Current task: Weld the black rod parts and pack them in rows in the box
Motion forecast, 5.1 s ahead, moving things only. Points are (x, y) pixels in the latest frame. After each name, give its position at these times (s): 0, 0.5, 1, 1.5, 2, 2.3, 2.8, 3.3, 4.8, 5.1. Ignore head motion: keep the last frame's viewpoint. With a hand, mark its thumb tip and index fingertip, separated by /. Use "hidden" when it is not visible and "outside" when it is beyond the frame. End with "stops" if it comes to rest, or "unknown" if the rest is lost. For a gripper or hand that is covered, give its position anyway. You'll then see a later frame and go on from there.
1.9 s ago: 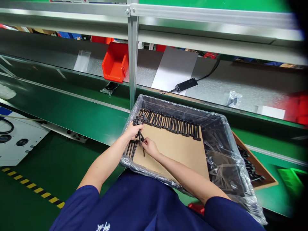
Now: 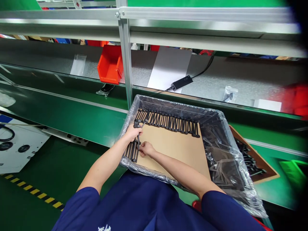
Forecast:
black rod with head: hidden (154, 128) (142, 154) (140, 154) (140, 154) (140, 154) hidden hidden hidden hidden
black rod with head: hidden hidden hidden hidden (151, 130) (147, 149) (143, 152) (143, 152) hidden hidden
black rod with head: hidden hidden hidden hidden hidden hidden hidden (154, 137) (144, 156) hidden
left hand: (144, 131)/(142, 128) (147, 128)/(143, 126) (145, 128)/(141, 125) (146, 128)/(142, 129) (149, 130)/(146, 130) (148, 127)/(144, 128) (150, 136)/(146, 132) (148, 130)/(145, 130) stops
right hand: (136, 147)/(141, 146) (154, 126)/(154, 130) (143, 155)/(143, 156) (144, 144)/(143, 144) (151, 128)/(151, 128) (145, 144)/(150, 144) (144, 142)/(148, 145) (153, 131)/(154, 135) (146, 146)/(151, 148) (143, 147)/(148, 148)

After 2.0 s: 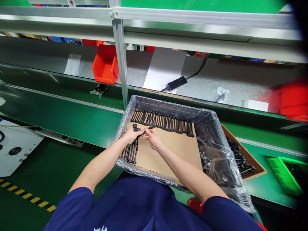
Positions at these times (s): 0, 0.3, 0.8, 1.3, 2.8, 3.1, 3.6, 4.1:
black rod with head: (146, 131) (144, 150) (139, 153) (139, 153) hidden hidden hidden hidden
black rod with head: hidden hidden hidden (150, 138) (140, 156) hidden hidden hidden
black rod with head: hidden hidden hidden hidden (137, 130) (139, 131) (145, 137) (149, 156)
left hand: (145, 130)/(142, 130) (144, 128)/(140, 128) (146, 136)/(142, 133) (144, 131)/(141, 130) (143, 128)/(142, 130) (143, 129)/(143, 130) (149, 136)/(149, 134) (143, 146)/(146, 146)
right hand: (147, 128)/(147, 129) (141, 144)/(146, 144) (140, 142)/(144, 145) (149, 131)/(150, 135) (142, 146)/(147, 148) (139, 147)/(144, 148) (145, 138)/(144, 138) (151, 157)/(151, 159)

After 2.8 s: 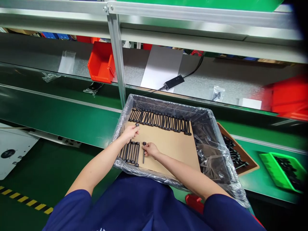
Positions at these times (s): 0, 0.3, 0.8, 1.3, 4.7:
black rod with head: (135, 130) (137, 131) (142, 137) (147, 156) (141, 153)
left hand: (140, 127)/(139, 130) (140, 128)/(140, 130) (147, 136)/(146, 134) (141, 146)/(144, 146) (149, 141)/(144, 140)
right hand: (140, 146)/(145, 148) (137, 147)/(142, 148) (143, 138)/(141, 138) (149, 156)/(149, 158) (251, 148)/(257, 150)

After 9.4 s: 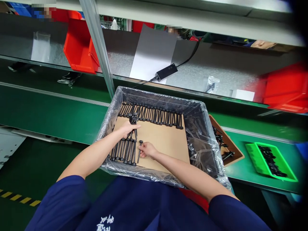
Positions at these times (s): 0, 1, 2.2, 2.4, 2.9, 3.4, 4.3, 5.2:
second bunch of black rods: (133, 124) (138, 129) (141, 131) (142, 132) (139, 129) (136, 129) (140, 132) (140, 132)
black rod with head: hidden (152, 130) (141, 154) (141, 154) (141, 154) (141, 154) hidden hidden
black rod with head: hidden hidden hidden hidden (148, 130) (145, 151) (144, 153) hidden
black rod with head: hidden hidden hidden hidden hidden hidden (145, 134) (146, 154)
left hand: (142, 126)/(137, 126) (144, 135)/(141, 132) (144, 142)/(145, 136) (143, 142)/(146, 136) (145, 137)/(144, 131) (142, 130)/(140, 128) (147, 135)/(145, 134) (146, 136)/(143, 134)
right hand: (138, 145)/(142, 148) (149, 129)/(149, 131) (141, 136)/(142, 137) (141, 135)/(143, 136) (146, 129)/(147, 132) (143, 149)/(145, 151) (147, 131)/(146, 134) (147, 148)/(146, 149)

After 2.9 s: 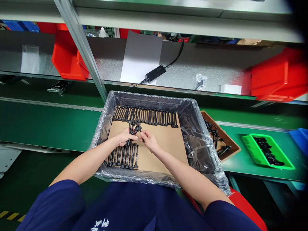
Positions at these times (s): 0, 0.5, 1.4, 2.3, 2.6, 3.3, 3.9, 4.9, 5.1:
black rod with head: (140, 133) (141, 153) (139, 156) hidden hidden hidden hidden hidden hidden
black rod with head: hidden hidden (139, 136) (142, 157) (142, 157) hidden hidden hidden hidden
black rod with head: hidden hidden hidden hidden (139, 138) (145, 154) (143, 154) (145, 155) hidden
left hand: (139, 139)/(137, 134) (136, 133)/(134, 131) (141, 137)/(139, 137) (140, 138)/(137, 136) (143, 144)/(139, 141) (142, 138)/(139, 136) (141, 138)/(140, 137) (138, 137)/(140, 135) (138, 138)/(139, 136)
right hand: (140, 132)/(141, 134) (139, 152)/(141, 153) (140, 133)/(140, 137) (143, 150)/(142, 151) (139, 137)/(139, 138) (142, 148)/(145, 146) (143, 149)/(145, 146) (149, 161)/(149, 163) (146, 159)/(147, 162)

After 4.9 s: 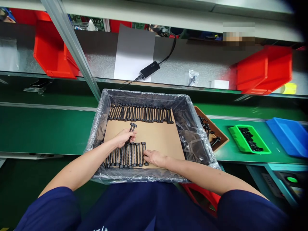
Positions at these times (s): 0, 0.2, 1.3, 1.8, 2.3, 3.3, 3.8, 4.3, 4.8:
black rod with head: hidden hidden (134, 137) (136, 136) (139, 139) (148, 155) stops
left hand: (135, 136)/(137, 133) (136, 137)/(137, 134) (139, 136)/(138, 137) (141, 140)/(138, 137) (141, 142)/(142, 136) (140, 136)/(138, 133) (130, 128)/(126, 127) (126, 136)/(120, 136) (127, 136)/(121, 136)
right hand: (147, 159)/(147, 160) (145, 157)/(145, 159) (144, 147)/(147, 147) (146, 145)/(148, 147) (142, 136)/(143, 135) (152, 146)/(155, 147) (206, 120)/(207, 123) unknown

